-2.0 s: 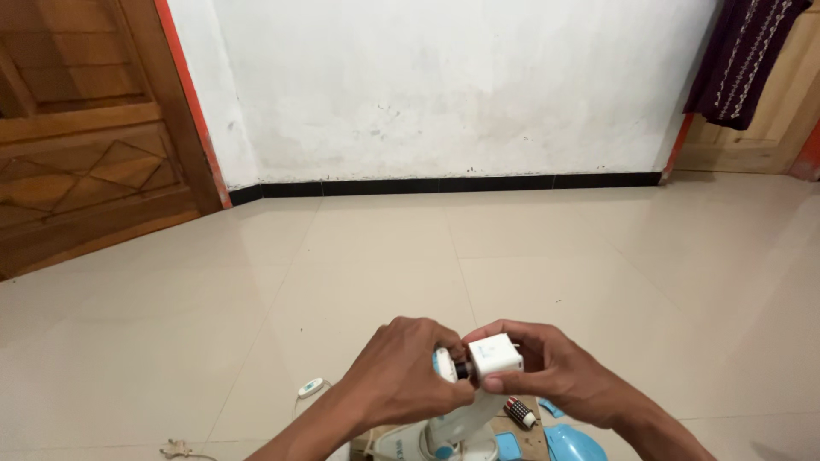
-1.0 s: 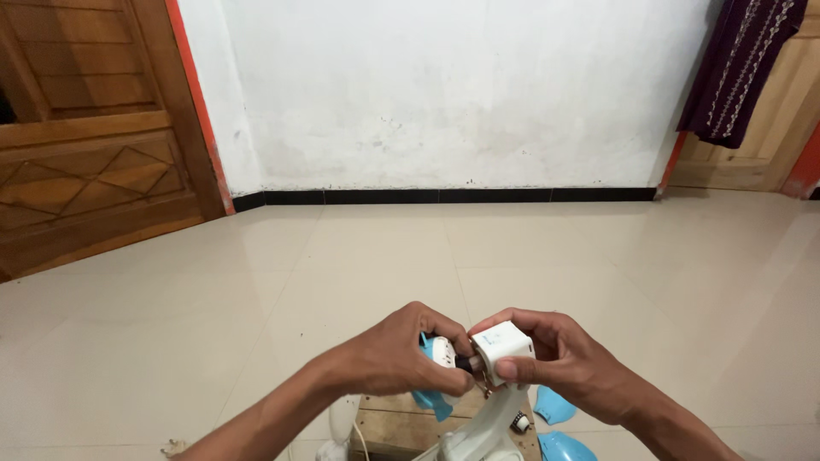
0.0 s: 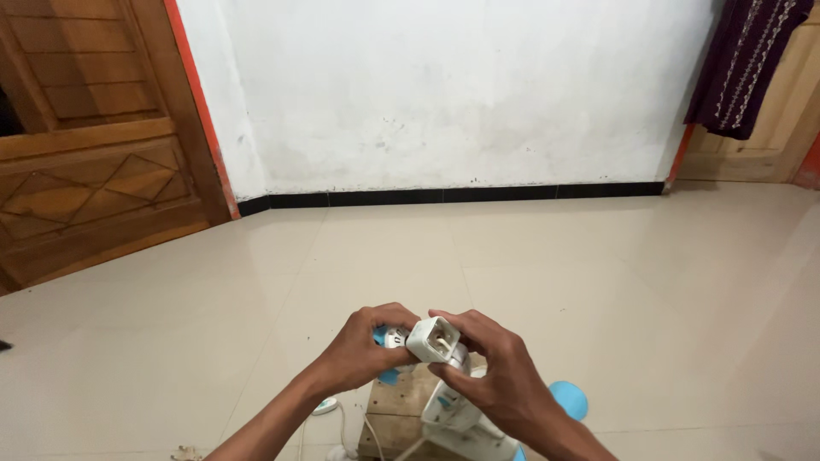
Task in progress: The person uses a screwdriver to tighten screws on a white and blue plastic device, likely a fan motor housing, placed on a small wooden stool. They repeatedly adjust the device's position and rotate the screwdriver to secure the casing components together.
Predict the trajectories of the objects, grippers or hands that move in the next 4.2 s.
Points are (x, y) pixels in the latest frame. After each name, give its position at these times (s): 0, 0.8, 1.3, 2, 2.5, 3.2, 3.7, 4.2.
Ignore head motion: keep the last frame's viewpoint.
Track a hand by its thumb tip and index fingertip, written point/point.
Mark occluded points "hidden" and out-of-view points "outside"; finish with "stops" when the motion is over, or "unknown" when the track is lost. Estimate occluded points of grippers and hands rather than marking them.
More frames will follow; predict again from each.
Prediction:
white and blue clip fan: (446, 382) (436, 379) (431, 373) (412, 379) (415, 378) (416, 391) (434, 394) (449, 391)
left hand: (424, 357)/(426, 341) (415, 345)/(412, 338) (404, 354)/(408, 335) (388, 383)/(387, 359) (404, 361)/(389, 372) (411, 382)/(397, 374) (431, 392)/(416, 376) (461, 386)/(431, 375)
right hand: (430, 371)/(423, 311) (458, 392)/(478, 389) (429, 422)/(421, 430) (442, 387)/(450, 381) (440, 365)/(445, 367) (409, 351)/(406, 347) (430, 372)/(437, 364) (462, 362)/(455, 351)

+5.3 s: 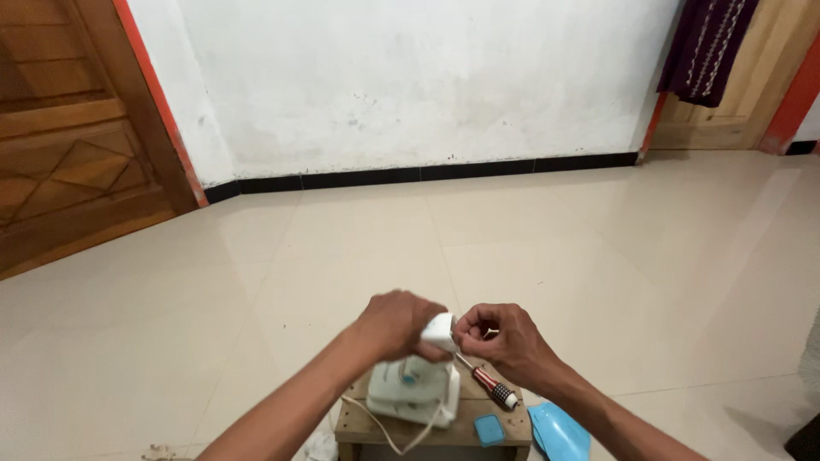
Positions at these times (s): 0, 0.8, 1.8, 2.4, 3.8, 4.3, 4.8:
white and blue clip fan: (418, 366) (406, 341) (387, 352) (385, 355) (389, 359) (390, 361) (362, 361)
left hand: (448, 362)/(433, 336) (435, 358)/(412, 342) (382, 307)/(382, 349) (384, 310)/(391, 335) (388, 316)/(397, 337) (390, 319)/(393, 345) (372, 352)/(377, 348)
right hand: (459, 342)/(460, 340) (424, 324)/(427, 327) (420, 363)/(406, 380) (403, 366)/(415, 370) (400, 363)/(412, 367) (404, 343)/(410, 352) (390, 307)/(388, 304)

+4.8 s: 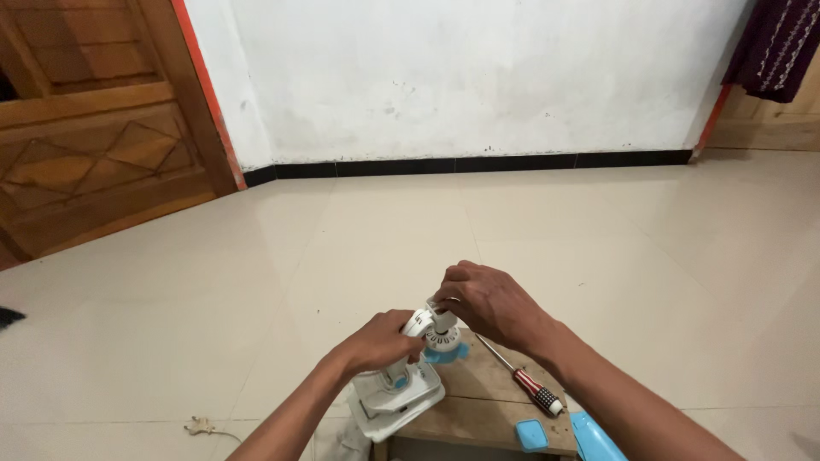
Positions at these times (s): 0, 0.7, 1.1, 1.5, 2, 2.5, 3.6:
left hand: (419, 350)/(423, 346) (428, 338)/(421, 318) (431, 343)/(421, 308) (446, 338)/(434, 331) (445, 334)/(432, 332) (440, 346)/(432, 326) (385, 353)/(382, 356)
right hand: (444, 305)/(441, 302) (445, 309)/(446, 308) (449, 303)/(454, 307) (463, 316)/(460, 310) (458, 312)/(461, 306) (451, 310)/(450, 306) (453, 316)/(453, 311)

